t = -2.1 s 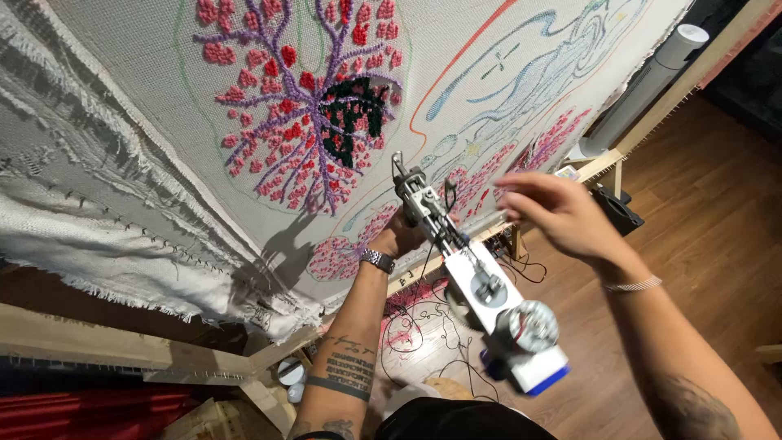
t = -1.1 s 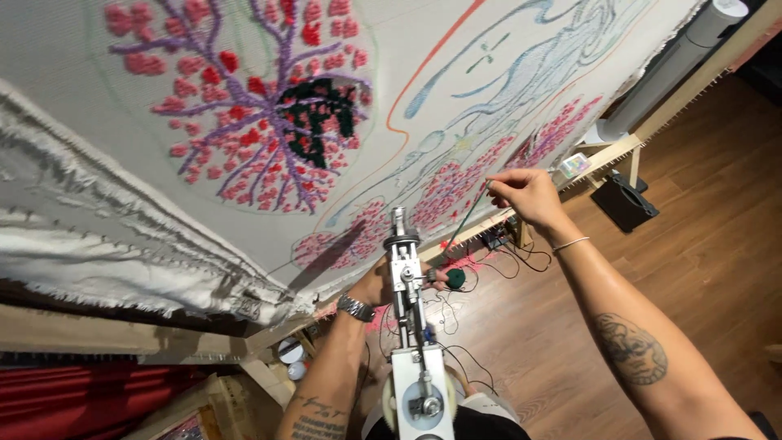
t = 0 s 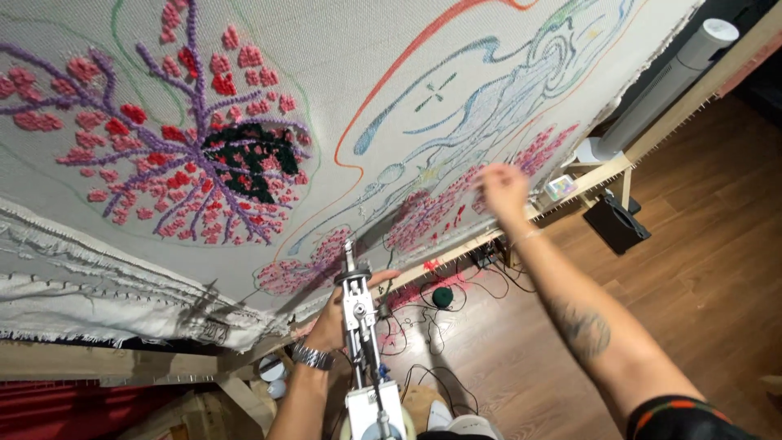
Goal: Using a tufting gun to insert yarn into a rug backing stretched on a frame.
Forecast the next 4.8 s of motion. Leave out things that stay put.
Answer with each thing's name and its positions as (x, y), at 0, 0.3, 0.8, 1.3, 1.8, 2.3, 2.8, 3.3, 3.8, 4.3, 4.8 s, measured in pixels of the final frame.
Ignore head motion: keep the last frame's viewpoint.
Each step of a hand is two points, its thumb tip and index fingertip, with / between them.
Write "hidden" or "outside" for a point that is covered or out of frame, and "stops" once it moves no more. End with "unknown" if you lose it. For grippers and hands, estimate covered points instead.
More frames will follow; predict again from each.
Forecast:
tufting gun: (373, 397) (355, 393) (380, 389) (391, 399) (391, 405) (387, 404) (381, 417) (380, 417) (375, 415) (373, 423) (373, 414)
dark green yarn strand: (428, 230) (448, 203) (376, 299) (380, 314) (382, 321) (369, 298) (362, 307) (358, 309) (343, 306) (338, 315) (336, 309)
yarn threader with tassel: (509, 168) (509, 168) (399, 207) hidden hidden hidden hidden (302, 293) (283, 292) (280, 302) (277, 289)
left hand: (369, 293)/(393, 273) (317, 287)/(367, 281) (336, 283)/(374, 276) (337, 301)/(361, 290) (334, 303)/(363, 286) (333, 298)/(359, 282) (307, 317)/(342, 284) (314, 317)/(349, 288) (299, 323)/(330, 296) (299, 316)/(322, 280) (285, 343)/(327, 324)
right hand: (484, 171)/(477, 174) (537, 122)/(545, 115) (402, 185)/(397, 179) (332, 274)/(325, 265) (333, 280)/(315, 266) (326, 302)/(305, 299) (321, 307)/(301, 305) (337, 297)/(327, 290) (358, 310)/(336, 300) (351, 306)/(324, 302) (366, 321)/(340, 322)

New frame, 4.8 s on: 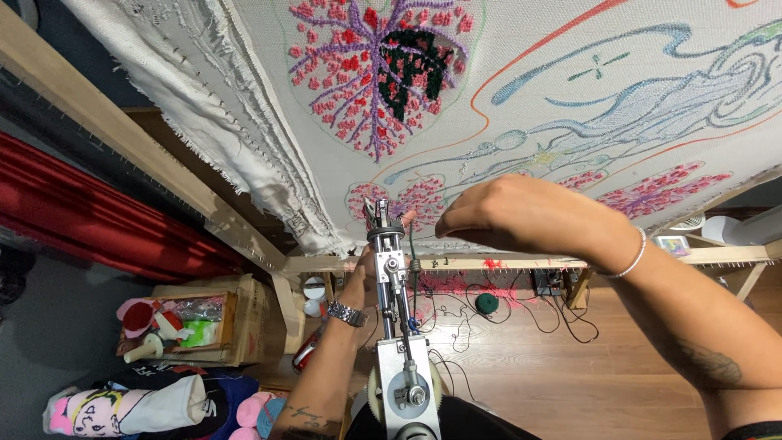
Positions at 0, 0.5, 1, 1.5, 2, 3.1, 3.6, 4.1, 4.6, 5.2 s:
dark green yarn strand: (412, 247) (417, 247) (421, 238) (419, 248) (424, 243) (424, 249) (419, 251) (431, 255) (415, 279) (491, 189)
yarn threader with tassel: (369, 211) (377, 213) (374, 214) (385, 212) (419, 209) (454, 222) (526, 244) (480, 291) (553, 240) (527, 183)
left hand: (362, 251)/(398, 257) (386, 238)/(408, 231) (382, 244)/(403, 241) (385, 246)/(401, 240) (382, 243)/(408, 244) (384, 244)/(428, 221) (381, 239)/(417, 239) (400, 234)/(419, 239) (381, 242)/(411, 247) (382, 243)/(401, 248)
right hand: (466, 236)/(444, 227) (454, 249)/(449, 235) (435, 235)/(425, 213) (417, 233)/(410, 218) (424, 196)/(403, 178) (456, 207)/(450, 204) (507, 215)/(499, 216) (450, 249)/(441, 257) (597, 160)/(589, 172) (585, 140)/(589, 143)

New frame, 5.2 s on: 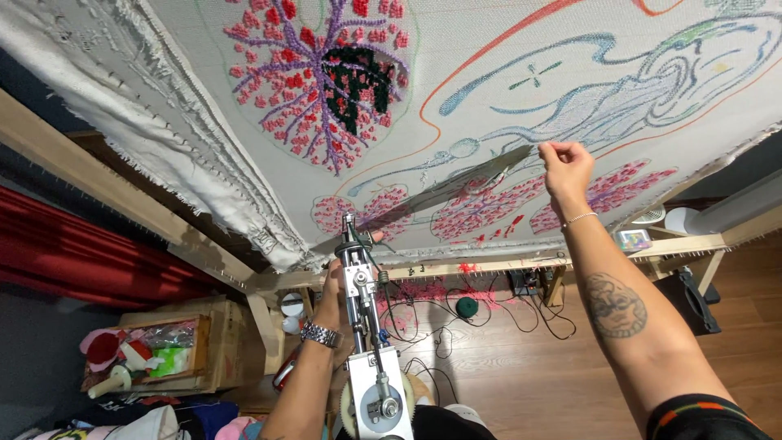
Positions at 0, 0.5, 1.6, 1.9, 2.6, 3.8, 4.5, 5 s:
tufting gun: (373, 361) (384, 352) (358, 316) (356, 306) (445, 249) (500, 223) (520, 216) (511, 215)
dark green yarn strand: (458, 196) (400, 290) (443, 269) (406, 255) (402, 240) (416, 238) (432, 211) (403, 249)
left hand: (348, 256)/(369, 259) (359, 247)/(382, 255) (352, 224)/(373, 207) (356, 217)/(370, 225) (384, 211)/(382, 209) (436, 215)/(441, 214) (443, 213)/(440, 214) (439, 209)/(445, 210)
right hand: (543, 144)/(547, 146) (460, 206)/(454, 208) (522, 298)/(529, 309) (551, 290)/(553, 304) (488, 305)/(480, 291) (531, 295)/(530, 285) (534, 278)/(537, 275) (533, 283)/(537, 277)

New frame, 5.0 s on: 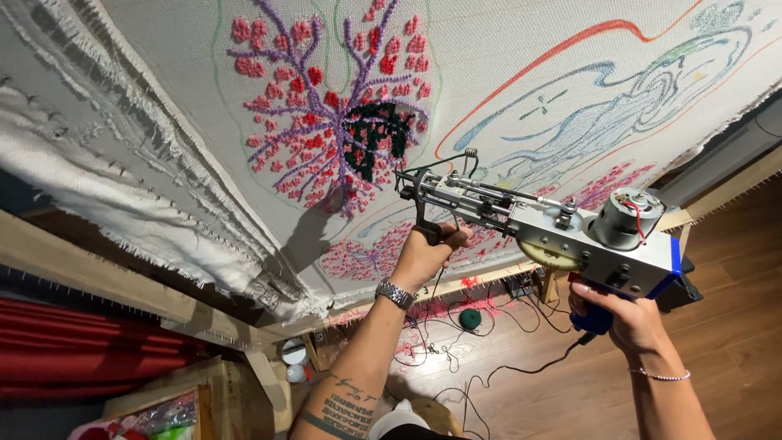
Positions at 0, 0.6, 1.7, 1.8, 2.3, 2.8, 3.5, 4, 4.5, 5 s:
tufting gun: (540, 227) (544, 224) (549, 218) (542, 214) (529, 211) (502, 202) (487, 202) (524, 244) (461, 260) (429, 295)
dark green yarn strand: (437, 281) (433, 284) (436, 268) (436, 262) (429, 261) (424, 246) (424, 245) (437, 262) (428, 314) (450, 248)
left hand: (466, 234)/(469, 233) (465, 229)/(468, 229) (471, 212)/(467, 209) (469, 208)/(464, 207) (460, 206)/(450, 207) (447, 192)/(438, 195) (437, 183)/(433, 187) (457, 211)/(455, 216) (441, 202)/(456, 206) (445, 236)/(442, 238)
right hand: (579, 288)/(580, 282) (581, 288)/(579, 282) (574, 303)/(563, 283) (569, 302)/(560, 284) (554, 297)/(548, 282) (518, 286)/(518, 276) (504, 287)/(506, 271) (560, 330)/(543, 308) (486, 400)/(495, 320) (457, 247)/(453, 216)

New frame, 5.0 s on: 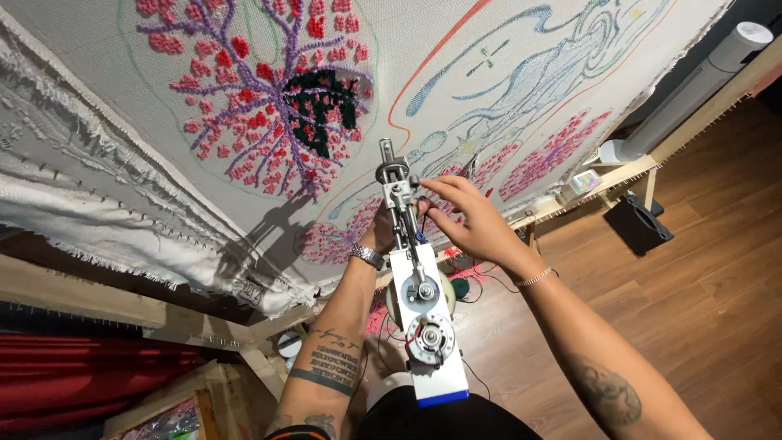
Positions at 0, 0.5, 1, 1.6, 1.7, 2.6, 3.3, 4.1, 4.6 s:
tufting gun: (415, 269) (421, 316) (434, 296) (501, 224) (503, 228) (463, 270) (470, 275) (472, 277) (434, 276)
dark green yarn strand: (424, 214) (433, 219) (443, 232) (419, 257) (416, 268) (411, 271) (411, 279) (413, 275) (415, 229)
left hand: (424, 208)/(422, 211) (422, 232)/(434, 229) (399, 212)/(425, 219) (425, 216)/(427, 220) (427, 216)/(428, 220) (413, 214)/(417, 206) (421, 213)/(428, 213) (422, 217)/(425, 211) (420, 206)/(425, 210)
right hand: (431, 212)/(423, 182) (445, 219)/(442, 226) (478, 232)/(462, 224) (555, 269)/(522, 263) (561, 273)/(526, 269) (490, 330)/(483, 319) (508, 334)/(494, 322) (509, 336)/(494, 323) (492, 303)/(472, 269)

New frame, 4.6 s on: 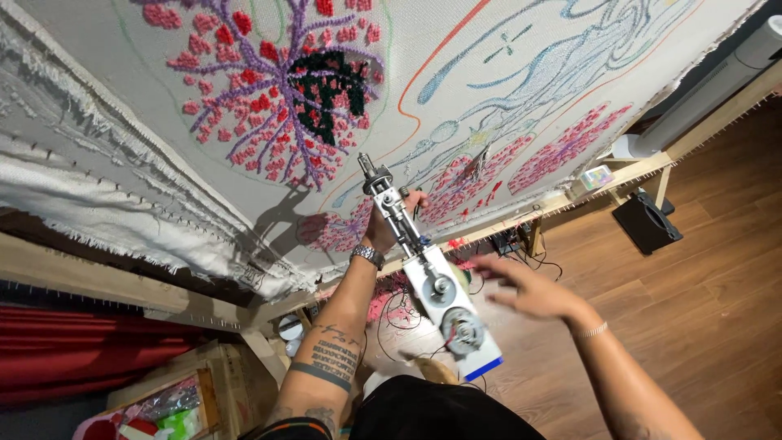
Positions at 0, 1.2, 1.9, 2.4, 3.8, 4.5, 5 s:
tufting gun: (430, 269) (429, 325) (432, 318) stops
dark green yarn strand: (413, 220) (446, 258) stops
yarn threader with tassel: (477, 160) hidden hidden hidden hidden (389, 196) (394, 202)
left hand: (418, 196)/(424, 200) (437, 245)/(442, 244) (432, 237)/(448, 233) (427, 233)/(436, 227) (441, 258)/(442, 237) (437, 253)/(441, 238) (437, 251)/(442, 236)
right hand: (488, 299)/(469, 263) (417, 195)/(409, 182) (417, 191)/(410, 180) (413, 188)/(408, 183) (407, 195)/(396, 179) (407, 190)/(391, 179) (417, 199)/(409, 199)

